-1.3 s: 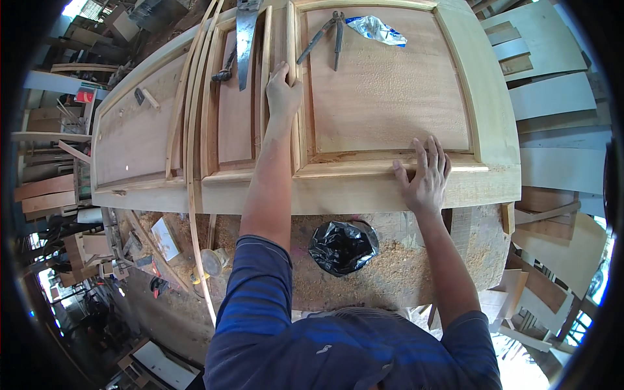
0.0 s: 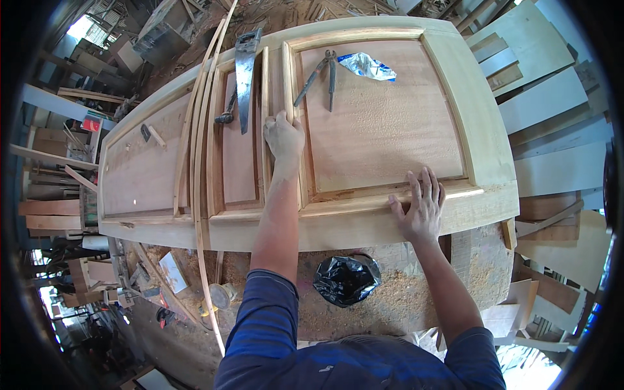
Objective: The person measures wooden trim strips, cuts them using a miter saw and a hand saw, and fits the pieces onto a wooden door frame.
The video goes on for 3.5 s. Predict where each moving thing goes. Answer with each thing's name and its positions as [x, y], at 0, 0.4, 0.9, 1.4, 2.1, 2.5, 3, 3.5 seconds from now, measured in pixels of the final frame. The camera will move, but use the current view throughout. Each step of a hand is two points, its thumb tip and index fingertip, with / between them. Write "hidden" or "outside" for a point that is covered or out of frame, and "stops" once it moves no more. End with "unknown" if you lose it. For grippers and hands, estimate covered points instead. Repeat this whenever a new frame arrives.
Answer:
short mitered wooden trim strip: [293, 123] [294, 122] [289, 127] [294, 127] [295, 125] [295, 125] [265, 135] [292, 292]
left hand: [295, 120]/[283, 115] [296, 119]/[287, 115] [294, 120]/[285, 118] [298, 123]/[286, 113] [300, 122]/[287, 112] [299, 121]/[287, 111] [271, 149]/[268, 136] [298, 361]/[282, 350]

